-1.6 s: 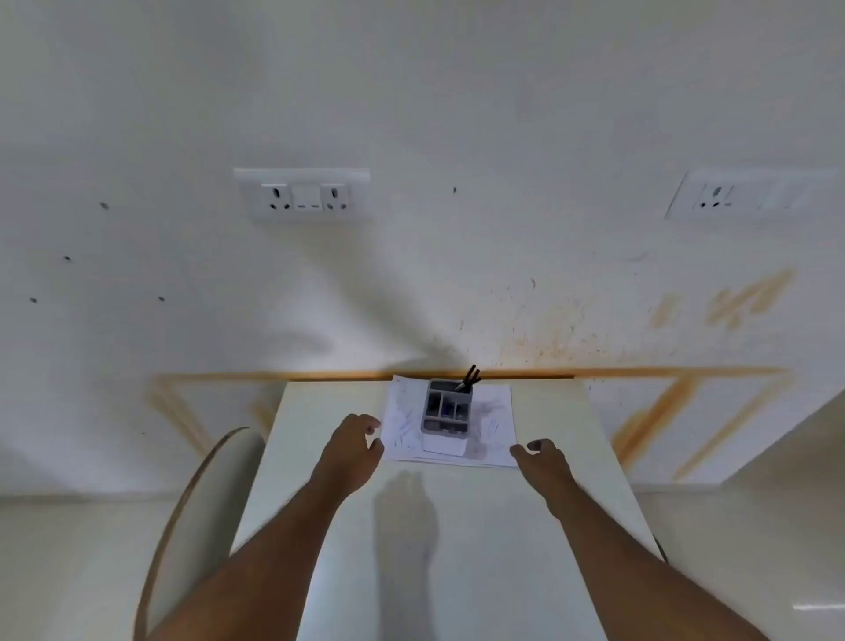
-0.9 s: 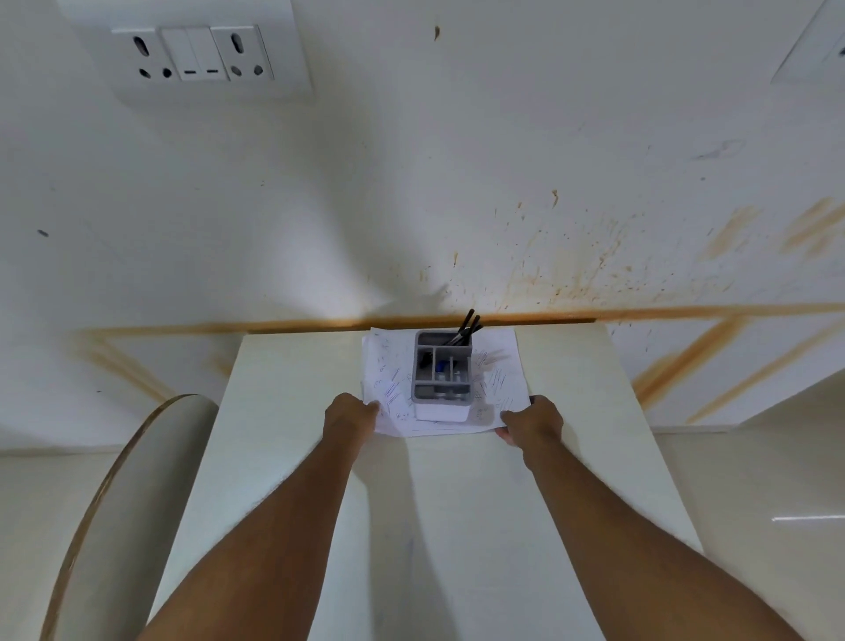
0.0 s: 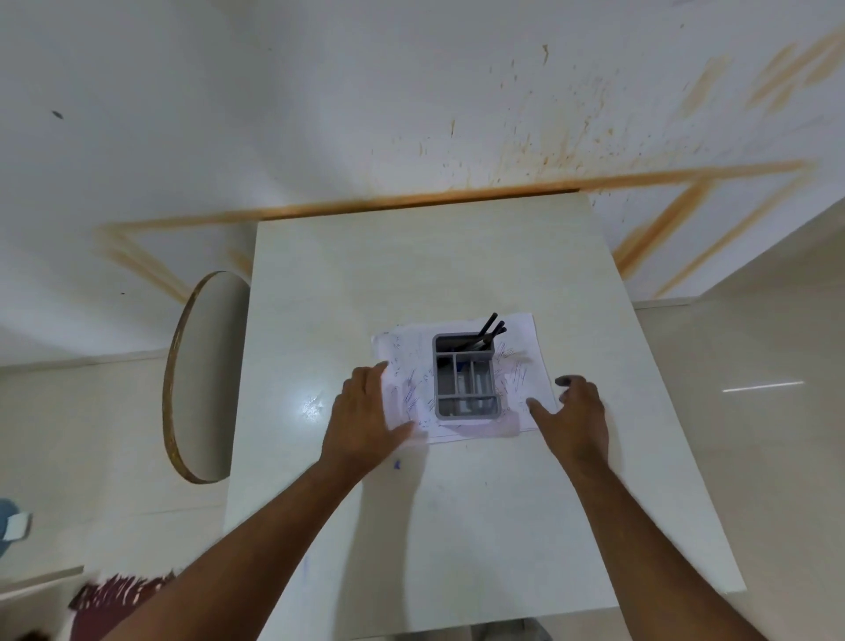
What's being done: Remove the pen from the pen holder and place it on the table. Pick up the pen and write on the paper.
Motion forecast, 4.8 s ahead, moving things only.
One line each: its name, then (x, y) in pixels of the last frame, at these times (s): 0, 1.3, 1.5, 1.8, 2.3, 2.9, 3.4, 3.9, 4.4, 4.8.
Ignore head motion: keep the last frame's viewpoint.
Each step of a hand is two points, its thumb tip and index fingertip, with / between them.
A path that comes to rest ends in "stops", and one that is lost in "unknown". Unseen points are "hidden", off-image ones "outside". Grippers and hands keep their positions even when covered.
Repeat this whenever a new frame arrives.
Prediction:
gray pen holder: (466, 378) (478, 370) (478, 377) (463, 371) (351, 360) stops
black pen with blue cap: hidden hidden hidden (492, 284) hidden hidden (595, 372) (606, 352) (530, 350) (559, 330)
left hand: (413, 428)/(382, 369) (485, 417)/(462, 322) (482, 419)/(466, 330) (471, 418)/(443, 317) (371, 406)/(322, 326) (440, 406)/(444, 376) (488, 414)/(503, 393) (513, 394)/(524, 390) (522, 391)/(506, 406) (493, 374)/(482, 401)
right hand: (529, 405)/(557, 389) (473, 290)/(465, 301) (455, 321)/(453, 319) (496, 249)/(475, 279) (565, 343)/(569, 364) (560, 361)/(580, 360) (606, 379)/(608, 377) (603, 370)/(604, 371) (518, 382)/(516, 382) (540, 342)/(539, 343)

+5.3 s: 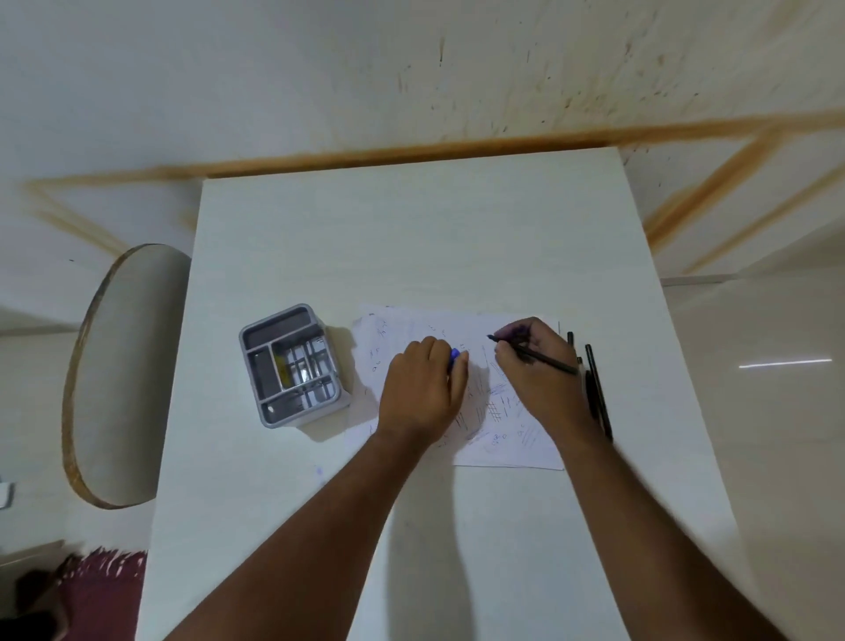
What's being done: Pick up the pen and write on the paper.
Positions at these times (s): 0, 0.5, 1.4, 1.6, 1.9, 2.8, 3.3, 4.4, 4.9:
black pen with blue cap: (533, 354) (516, 338) (515, 346) (510, 351) (514, 342) (524, 329) (503, 333) (404, 281) (291, 300)
left hand: (455, 349)/(440, 370) (449, 349)/(433, 356) (459, 351)/(433, 356) (459, 351)/(433, 356) (459, 352)/(433, 355) (444, 351)/(434, 357) (447, 360)/(433, 358) (448, 358)/(439, 345) unknown
right hand: (505, 348)/(500, 341) (492, 334)/(494, 333) (485, 342)/(491, 340) (491, 337)/(497, 337) (490, 333)/(497, 333) (489, 335)/(482, 331) (476, 341)/(469, 339) (381, 289)/(378, 288) (299, 307)/(294, 303)

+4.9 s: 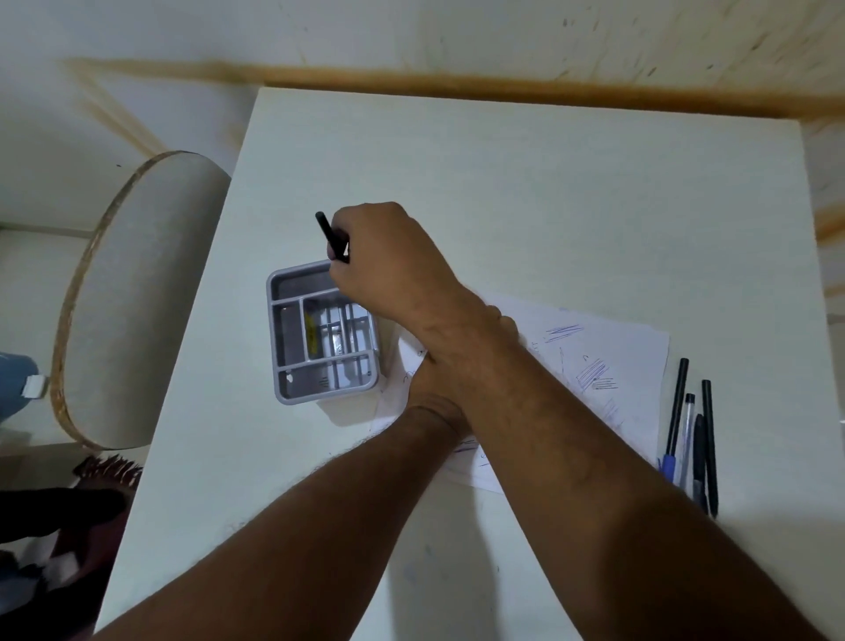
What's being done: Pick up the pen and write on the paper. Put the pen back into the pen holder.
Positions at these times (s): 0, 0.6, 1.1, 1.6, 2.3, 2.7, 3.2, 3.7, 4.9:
black pen with blue cap: (675, 420) (675, 420) (676, 424) (618, 370) (800, 369) (608, 368) (594, 338) (587, 340) (601, 373)
right hand: (346, 259)/(341, 254) (666, 383)/(668, 383) (674, 437)/(683, 449) (588, 372)/(593, 367) (726, 327)/(733, 338) (568, 339)/(567, 322) (551, 334)/(550, 330) (549, 334)/(549, 330) (560, 363)/(562, 362)

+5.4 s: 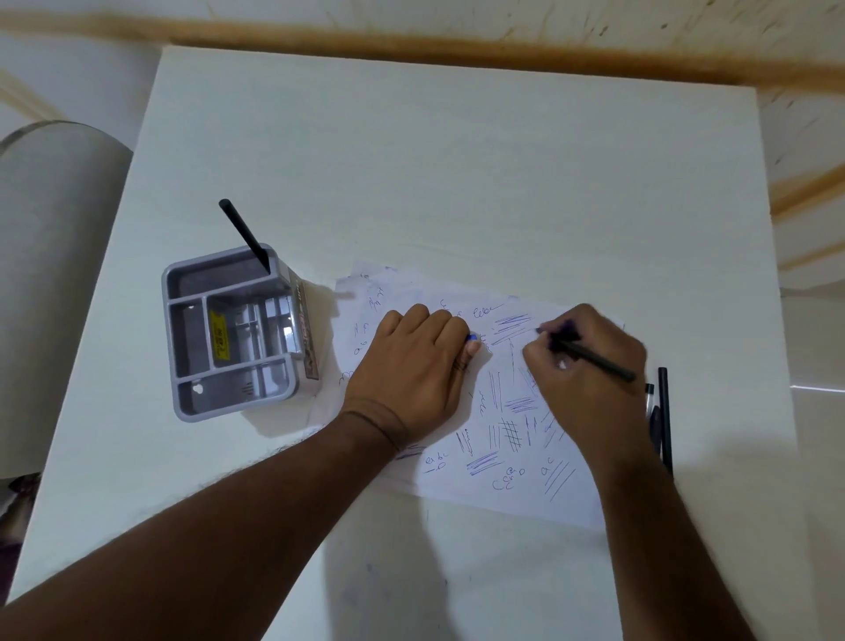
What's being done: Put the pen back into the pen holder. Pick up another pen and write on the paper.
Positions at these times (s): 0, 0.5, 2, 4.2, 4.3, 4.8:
black pen with blue cap: (586, 354) (539, 384) (558, 355) (266, 255) stops
left hand: (465, 332)/(448, 348) (463, 333)/(448, 349) (452, 345)/(459, 343) (468, 348)/(449, 343) stops
right hand: (545, 339)/(548, 336) (506, 368)/(513, 365) (508, 347)/(507, 344) (554, 347)/(561, 348) (622, 394)/(630, 396) (681, 469)/(692, 483)

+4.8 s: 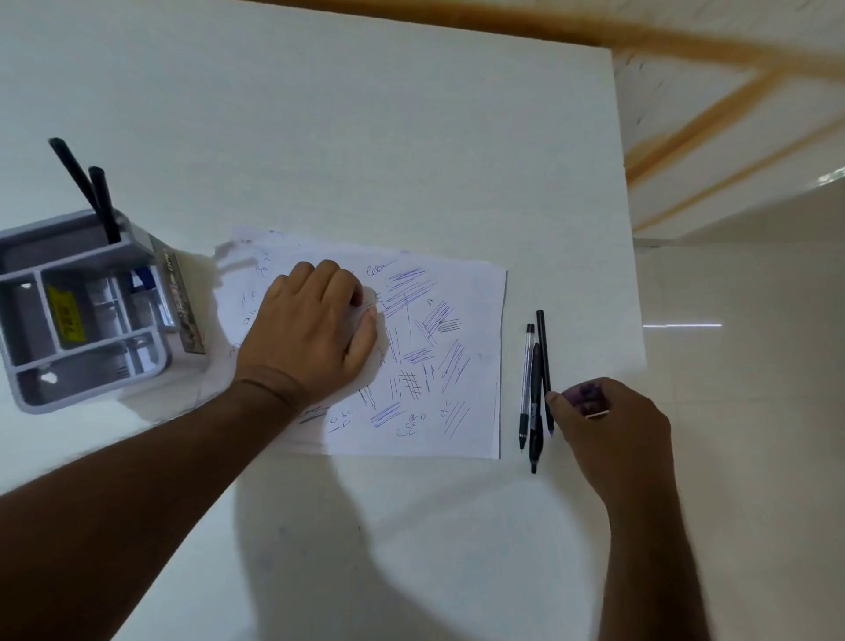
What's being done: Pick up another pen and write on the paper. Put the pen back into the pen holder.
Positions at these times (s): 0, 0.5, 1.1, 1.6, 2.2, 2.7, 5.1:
slim black pen: (545, 373) (629, 333) (451, 356) (433, 362) (431, 355) (425, 338) (26, 133)
left hand: (364, 306)/(343, 304) (360, 309)/(344, 304) (352, 313)/(342, 306) (353, 315)/(342, 306) (354, 313)/(343, 306) (319, 299)/(336, 284) unknown
right hand: (557, 394)/(565, 404) (584, 367)/(587, 367) (407, 345)/(409, 339) (400, 345)/(404, 341) (400, 337)/(407, 336) (382, 331)/(384, 330) (33, 159)/(20, 149)

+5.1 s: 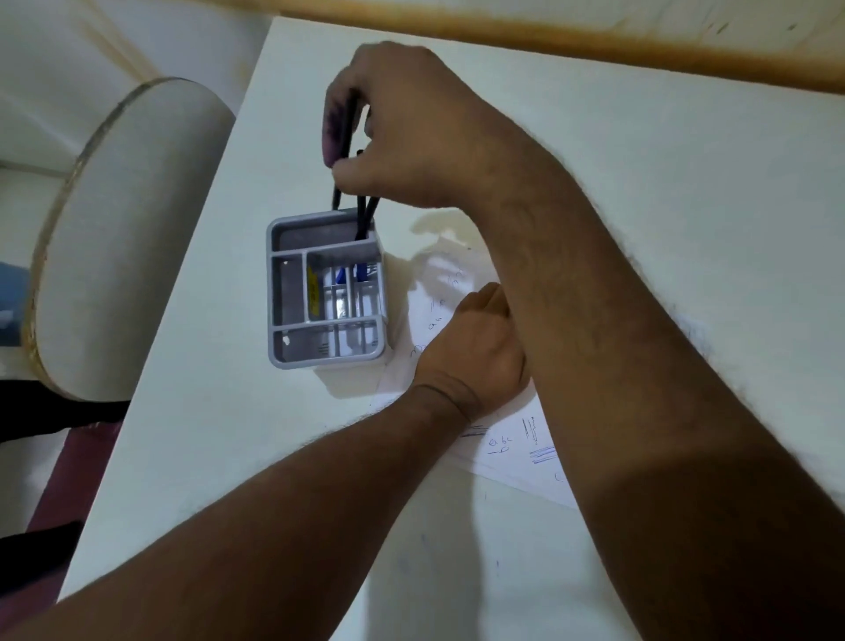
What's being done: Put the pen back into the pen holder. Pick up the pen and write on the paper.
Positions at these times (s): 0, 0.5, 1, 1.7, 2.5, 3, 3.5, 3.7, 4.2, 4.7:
slim black pen: (345, 145) (343, 148) (360, 184) (370, 192) stops
black retractable pen: (766, 472) (766, 472) (766, 472) (766, 472) (790, 525) outside outside outside (824, 447) outside
right hand: (345, 166)/(335, 157) (329, 155)/(336, 149) (378, 155)/(381, 138) (755, 464)/(757, 470) (731, 463)/(738, 476) (783, 421)/(791, 382) (704, 421)/(710, 395) (694, 432)/(690, 392) (752, 417)/(690, 418) (793, 396)/(779, 433)

